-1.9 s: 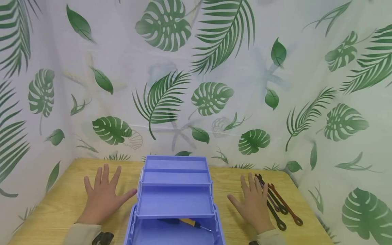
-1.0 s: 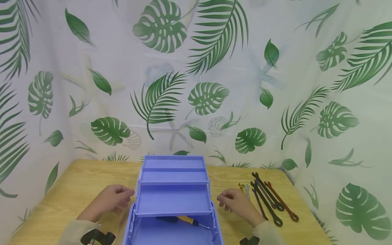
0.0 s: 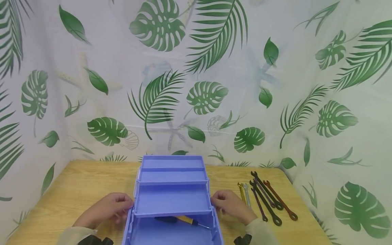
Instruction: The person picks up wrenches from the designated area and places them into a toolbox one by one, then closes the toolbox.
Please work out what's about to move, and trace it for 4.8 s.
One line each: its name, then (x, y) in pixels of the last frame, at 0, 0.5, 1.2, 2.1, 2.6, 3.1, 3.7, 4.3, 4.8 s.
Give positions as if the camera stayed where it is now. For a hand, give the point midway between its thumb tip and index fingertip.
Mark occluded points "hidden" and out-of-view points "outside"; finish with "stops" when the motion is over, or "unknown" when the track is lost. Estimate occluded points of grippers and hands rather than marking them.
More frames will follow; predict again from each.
purple plastic toolbox: (173, 203) (179, 198) (182, 190) stops
gold wrench: (243, 194) (243, 194) (243, 194) (243, 194) (243, 194) (243, 194) (246, 191) (247, 187) (248, 181)
left hand: (146, 199) (153, 189) (157, 181) (151, 172) (151, 170) (160, 177) stops
right hand: (216, 194) (220, 188) (221, 182) (238, 185) (249, 200) (250, 209) (249, 209) (254, 205) (252, 188)

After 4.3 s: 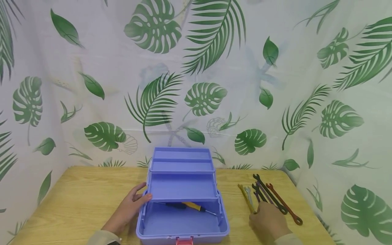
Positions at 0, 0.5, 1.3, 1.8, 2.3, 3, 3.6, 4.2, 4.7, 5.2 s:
gold wrench: (247, 200) (248, 191) (244, 188) (245, 184) (241, 182) (243, 181) (237, 177) (224, 189) (221, 191) (215, 193)
right hand: (256, 209) (255, 192) (253, 193) (254, 186) (252, 184) (253, 182) (249, 180) (240, 187) (236, 189) (232, 189)

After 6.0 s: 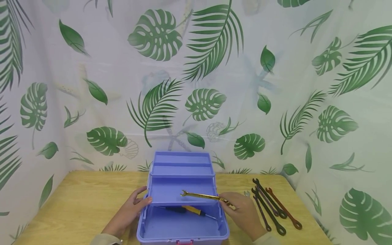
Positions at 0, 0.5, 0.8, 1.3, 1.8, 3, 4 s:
gold wrench: (205, 197) (196, 196) (190, 198) (186, 197) (186, 198) stops
right hand: (223, 193) (216, 191) (210, 192) (206, 190) (204, 190) (225, 184) (245, 202)

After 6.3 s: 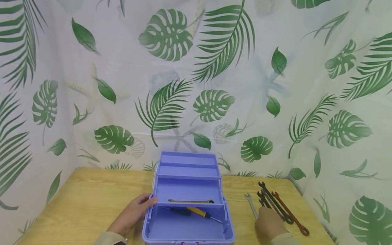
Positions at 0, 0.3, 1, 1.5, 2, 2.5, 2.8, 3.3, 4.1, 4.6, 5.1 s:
silver wrench: (252, 207) (252, 207) (249, 201) (245, 203) (244, 204) (246, 201) (247, 198) (247, 195) (242, 194) (241, 192) (235, 194)
right hand: (261, 214) (260, 214) (256, 202) (253, 206) (253, 207) (255, 200) (256, 197) (257, 195) (252, 195) (253, 194) (248, 194)

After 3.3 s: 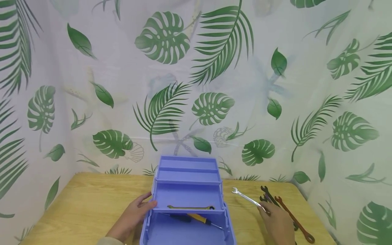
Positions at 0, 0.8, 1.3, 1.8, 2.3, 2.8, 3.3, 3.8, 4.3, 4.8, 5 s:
silver wrench: (249, 199) (243, 199) (242, 197) (236, 199) (220, 197) (213, 197) (208, 198) (200, 198) (195, 199) stops
right hand: (259, 200) (254, 200) (255, 199) (250, 199) (235, 195) (227, 194) (222, 194) (216, 192) (210, 193) (209, 196) (210, 196)

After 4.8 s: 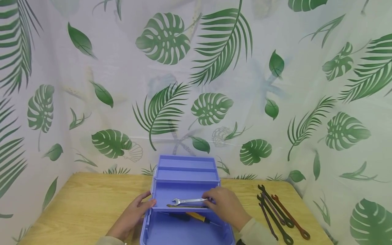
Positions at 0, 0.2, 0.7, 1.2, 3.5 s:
right hand: (208, 194) (209, 195) (206, 196) (215, 188) unknown

